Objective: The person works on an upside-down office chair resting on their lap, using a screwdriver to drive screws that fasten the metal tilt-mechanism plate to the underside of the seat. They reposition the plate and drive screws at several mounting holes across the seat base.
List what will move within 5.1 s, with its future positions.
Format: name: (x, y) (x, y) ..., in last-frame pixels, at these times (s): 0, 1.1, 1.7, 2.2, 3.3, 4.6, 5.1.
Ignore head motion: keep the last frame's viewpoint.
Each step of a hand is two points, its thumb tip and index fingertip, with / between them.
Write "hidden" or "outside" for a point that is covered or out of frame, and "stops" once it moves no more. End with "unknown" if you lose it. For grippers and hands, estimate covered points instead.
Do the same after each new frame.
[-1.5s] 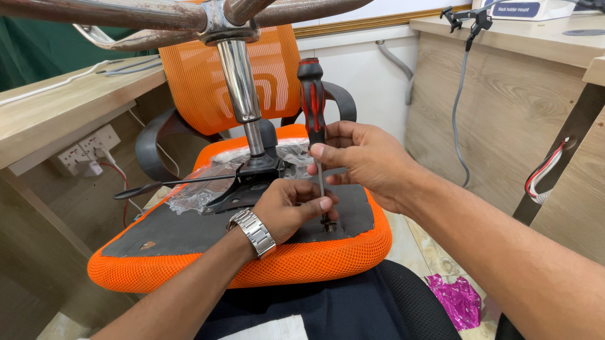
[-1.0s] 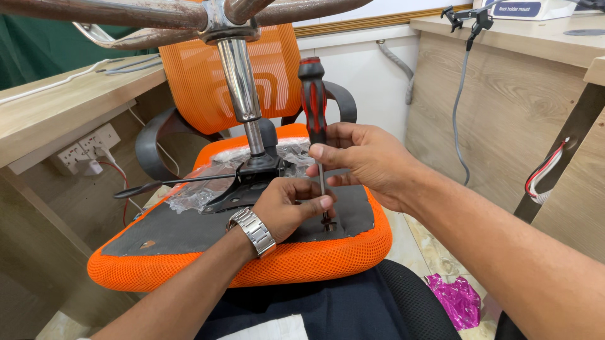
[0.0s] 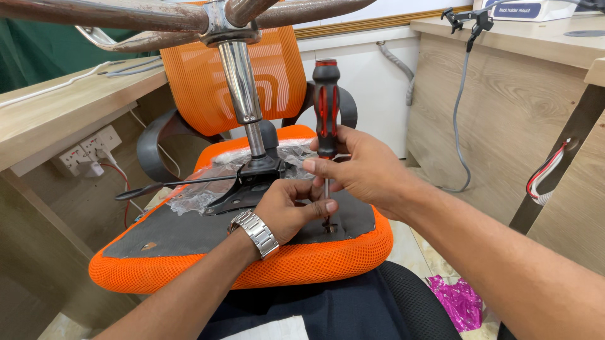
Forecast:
right hand: (310, 164)/(313, 152) (325, 138)/(317, 147) (318, 148)/(319, 147) (317, 150)/(331, 152) (326, 150)/(320, 141) (324, 146)/(323, 142) (319, 151)/(315, 148)

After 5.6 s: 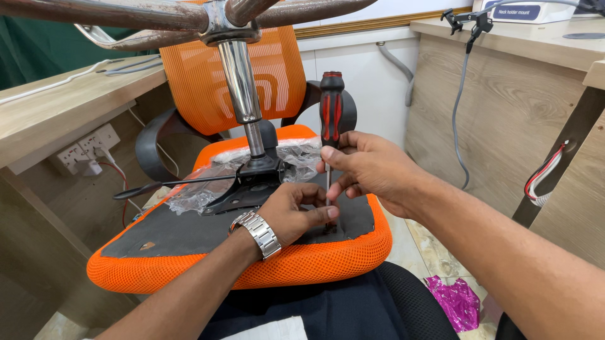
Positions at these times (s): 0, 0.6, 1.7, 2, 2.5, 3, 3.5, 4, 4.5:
red and black screwdriver: (330, 138) (335, 137) (322, 140) (321, 139) (317, 141) (317, 139) (324, 142) (325, 137) (314, 133)
dark screw with washer: (328, 229) (327, 230) (327, 231) (328, 231) (329, 231) (330, 230) (330, 232) (330, 228) (332, 215)
left hand: (336, 214)/(331, 217) (336, 214)/(332, 214) (336, 208)/(337, 220) (335, 212)/(330, 222) (334, 211)/(331, 222) (333, 211)/(331, 221) (337, 214)/(333, 225) (309, 211)/(322, 195) (287, 225)/(296, 216)
right hand: (323, 149)/(321, 155) (321, 148)/(330, 150) (322, 154)/(320, 144) (315, 153)/(319, 160) (317, 155)/(312, 143) (318, 156)/(314, 139) (323, 155)/(316, 142) (323, 154)/(314, 140) (317, 153)/(306, 134)

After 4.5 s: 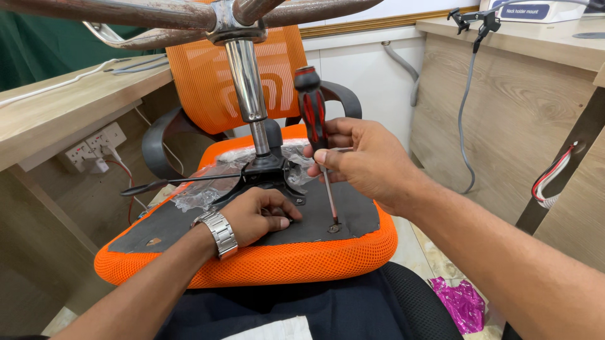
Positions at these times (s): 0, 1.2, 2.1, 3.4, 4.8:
red and black screwdriver: (318, 135) (298, 192) (218, 157) (206, 147) (172, 147)
dark screw with washer: (289, 220) hidden (195, 228) (189, 234) (185, 232)
left hand: (289, 226)/(298, 217) (175, 225)/(165, 228) (189, 229)/(200, 220) (185, 241)/(192, 229) (190, 240)/(199, 228)
right hand: (320, 155)/(309, 135) (310, 202)/(302, 186) (202, 166)/(221, 148) (189, 157)/(211, 136) (153, 170)/(172, 161)

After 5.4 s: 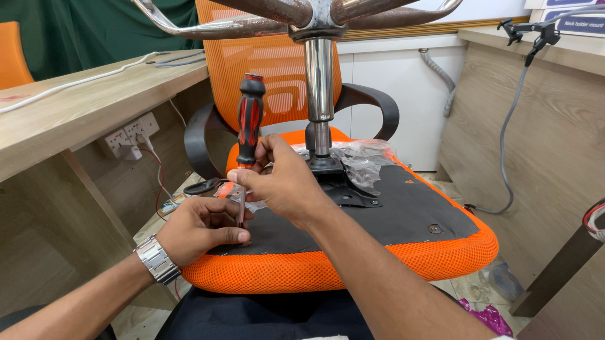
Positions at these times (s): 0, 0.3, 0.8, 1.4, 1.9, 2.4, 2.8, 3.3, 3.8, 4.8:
red and black screwdriver: (247, 148) (251, 149) (247, 148) (253, 144) (260, 148) (260, 148) (251, 147) (244, 147) (254, 151) (245, 149)
left hand: (242, 238)/(250, 219) (240, 234)/(251, 217) (251, 232)/(252, 220) (245, 221)/(253, 211) (249, 220)/(258, 209) (248, 217)/(256, 208) (244, 212)/(253, 208) (245, 212)/(256, 213) (245, 213)/(254, 213) (247, 221)/(251, 212)
right hand: (233, 173)/(253, 162) (238, 182)/(238, 169) (237, 183)/(243, 171) (242, 157)/(249, 153) (249, 160)/(255, 145) (247, 158)/(252, 148) (247, 158)/(253, 134) (234, 162)/(242, 139) (236, 160)/(243, 150) (232, 159)/(236, 144)

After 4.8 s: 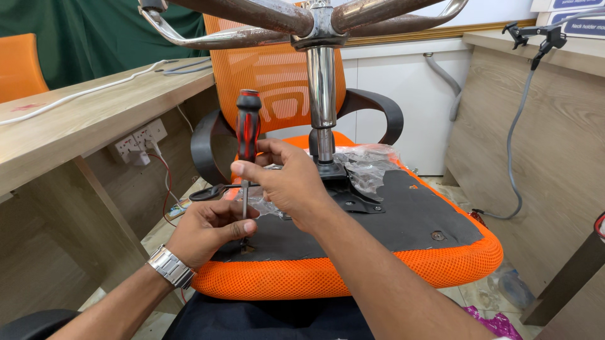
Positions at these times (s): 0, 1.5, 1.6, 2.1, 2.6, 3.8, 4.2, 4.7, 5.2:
red and black screwdriver: (247, 155) (252, 160) (258, 161) (253, 160) (255, 162) (248, 162) (244, 162) (248, 163) (253, 165)
left hand: (250, 225)/(254, 217) (246, 217)/(252, 218) (244, 216)/(253, 218) (244, 216)/(255, 221) (246, 217)/(254, 221) (245, 222)/(254, 219) (245, 222)/(256, 218) (249, 228)/(249, 225) (252, 232)/(254, 230)
right hand: (233, 165)/(238, 150) (230, 178)/(248, 175) (235, 166)/(243, 168) (237, 166)/(239, 169) (230, 179)/(242, 176) (231, 175)/(246, 167) (234, 175)/(241, 164) (233, 182)/(247, 173) (229, 177)/(249, 178)

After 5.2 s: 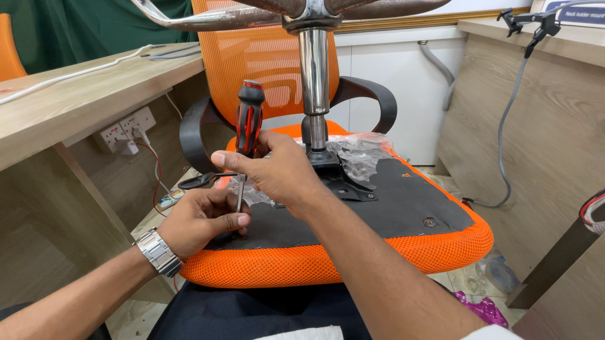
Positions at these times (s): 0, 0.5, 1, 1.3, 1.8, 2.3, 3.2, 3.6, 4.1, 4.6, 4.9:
red and black screwdriver: (246, 150) (243, 151) (236, 149) (243, 151) (245, 152) (241, 151) (240, 151) (241, 151) (225, 152) stops
left hand: (245, 219)/(247, 217) (242, 216)/(242, 216) (239, 206)/(248, 208) (239, 211)/(248, 197) (239, 209)/(246, 201) (240, 211)/(250, 206) (242, 207)/(253, 207) (244, 207)/(255, 210) (254, 224)/(247, 223) (252, 230)/(250, 225) (244, 233)/(248, 226)
right hand: (221, 162)/(241, 164) (223, 164)/(240, 161) (215, 166)/(233, 159) (226, 163)/(239, 147) (220, 172)/(239, 163) (218, 172)/(240, 159) (222, 168)/(230, 161) (231, 159)/(230, 152) (204, 158)/(219, 159) (211, 163)/(217, 153) (210, 165)/(221, 154)

